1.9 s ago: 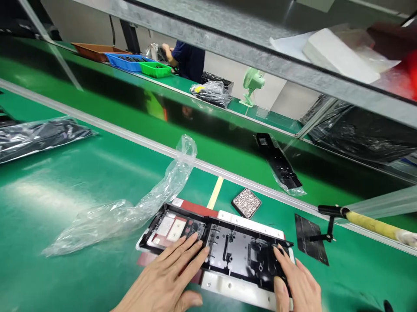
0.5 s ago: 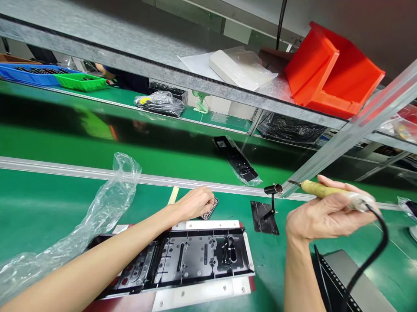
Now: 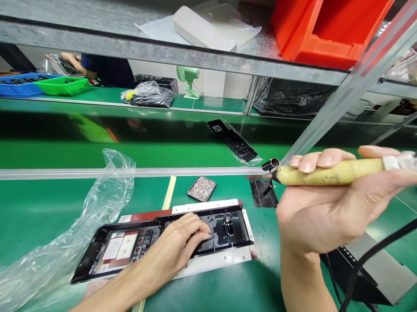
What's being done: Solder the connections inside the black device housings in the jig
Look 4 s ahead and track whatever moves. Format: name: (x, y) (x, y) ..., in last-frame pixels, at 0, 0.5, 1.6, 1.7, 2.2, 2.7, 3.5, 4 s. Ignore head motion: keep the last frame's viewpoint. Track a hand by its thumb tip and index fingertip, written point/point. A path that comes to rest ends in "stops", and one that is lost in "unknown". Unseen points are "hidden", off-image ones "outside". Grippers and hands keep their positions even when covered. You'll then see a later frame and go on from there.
yellow-handled soldering iron: (329, 173) hidden (208, 214) (205, 214) (198, 216) (185, 228) (189, 222) (184, 225)
left hand: (207, 230)/(208, 239) (211, 238)/(218, 239) (173, 239)/(181, 233) (172, 238)/(180, 232) (171, 239)/(179, 233) (188, 192)/(193, 196) (205, 185)/(205, 190) (206, 185)/(203, 191)
right hand: (405, 173)/(357, 150) (367, 164)/(336, 167) (217, 189)/(218, 215) (215, 190)/(216, 216) (221, 194)/(214, 218) (224, 194)/(219, 217) (225, 190)/(223, 212) (222, 187)/(222, 211)

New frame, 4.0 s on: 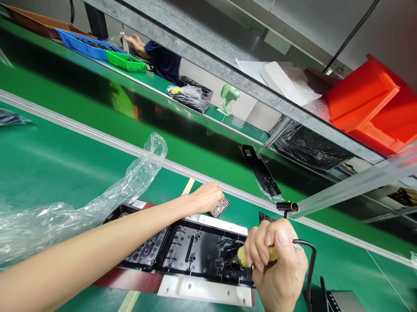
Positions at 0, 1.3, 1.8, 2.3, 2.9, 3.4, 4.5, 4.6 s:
left hand: (220, 200)/(215, 205) (227, 240)/(221, 247) (222, 242)/(226, 246) (215, 245)/(226, 249) (217, 197)/(213, 203) (215, 198)/(212, 203) (190, 254)/(195, 265) (191, 253)/(195, 264)

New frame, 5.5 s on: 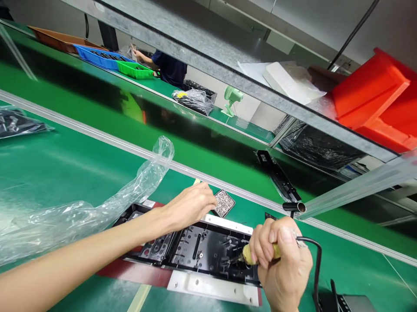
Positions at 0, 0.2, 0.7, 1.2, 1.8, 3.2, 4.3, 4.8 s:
left hand: (216, 206)/(214, 211) (219, 198)/(216, 205) (218, 204)/(211, 209) (214, 213)/(214, 218) (208, 231)/(206, 238) (191, 236)/(204, 238) (307, 247)/(302, 256) (305, 247)/(295, 252)
right hand: (281, 221)/(274, 244) (282, 221)/(274, 244) (281, 220)/(274, 245) (281, 220)/(277, 243) (280, 220)/(275, 242) (278, 222)/(271, 242) (334, 262)/(266, 260) (293, 238)/(273, 250)

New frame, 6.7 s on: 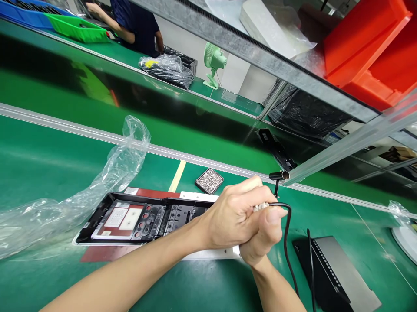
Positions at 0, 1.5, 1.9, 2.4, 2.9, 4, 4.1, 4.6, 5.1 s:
yellow-handled soldering iron: (249, 218) (249, 218) (248, 218) (249, 218) (248, 218) (248, 220) (248, 220) (249, 221) (252, 226)
left hand: (276, 213)/(275, 218) (277, 213)/(277, 214) (278, 214)/(276, 215) (275, 213)/(276, 216) (277, 215)/(275, 216) (274, 214)/(273, 219) (275, 213)/(273, 219) (274, 215)/(272, 223) (282, 222)/(280, 225)
right hand: (268, 207)/(250, 223) (267, 209)/(251, 225) (267, 209)/(252, 226) (267, 209)/(250, 228) (266, 209)/(250, 227) (265, 214)/(250, 231) (266, 213)/(251, 230) (265, 216)/(251, 231) (271, 216)/(256, 234)

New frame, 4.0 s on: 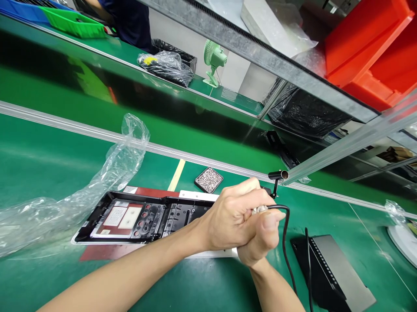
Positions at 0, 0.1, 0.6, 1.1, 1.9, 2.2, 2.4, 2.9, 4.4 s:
yellow-handled soldering iron: (248, 219) (248, 219) (248, 220) (251, 225) (242, 227) (240, 225) (240, 224) (238, 225) (238, 226)
left hand: (273, 214)/(272, 218) (274, 213)/(272, 219) (273, 214)/(271, 222) (281, 222)/(279, 224) (179, 210)/(181, 217) (179, 217)/(177, 222) stops
right hand: (264, 213)/(249, 230) (265, 213)/(250, 229) (264, 216)/(250, 230) (270, 216)/(254, 233) (278, 208)/(254, 232) (277, 208)/(254, 233) (276, 209)/(255, 232) (276, 212)/(253, 233) (272, 215)/(252, 235)

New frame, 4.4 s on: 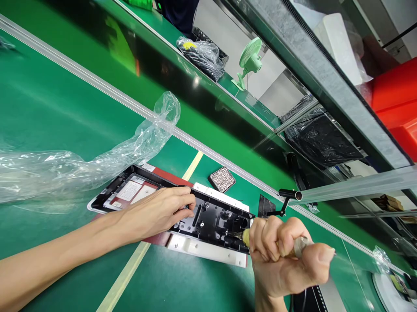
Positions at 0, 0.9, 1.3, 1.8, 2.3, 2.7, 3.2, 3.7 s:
right hand: (327, 243)/(285, 254) (327, 242)/(285, 254) (324, 239)/(285, 253) (324, 238)/(284, 253) (330, 241)/(285, 255) (331, 240)/(285, 254) (330, 239)/(286, 253) (326, 234)/(285, 251)

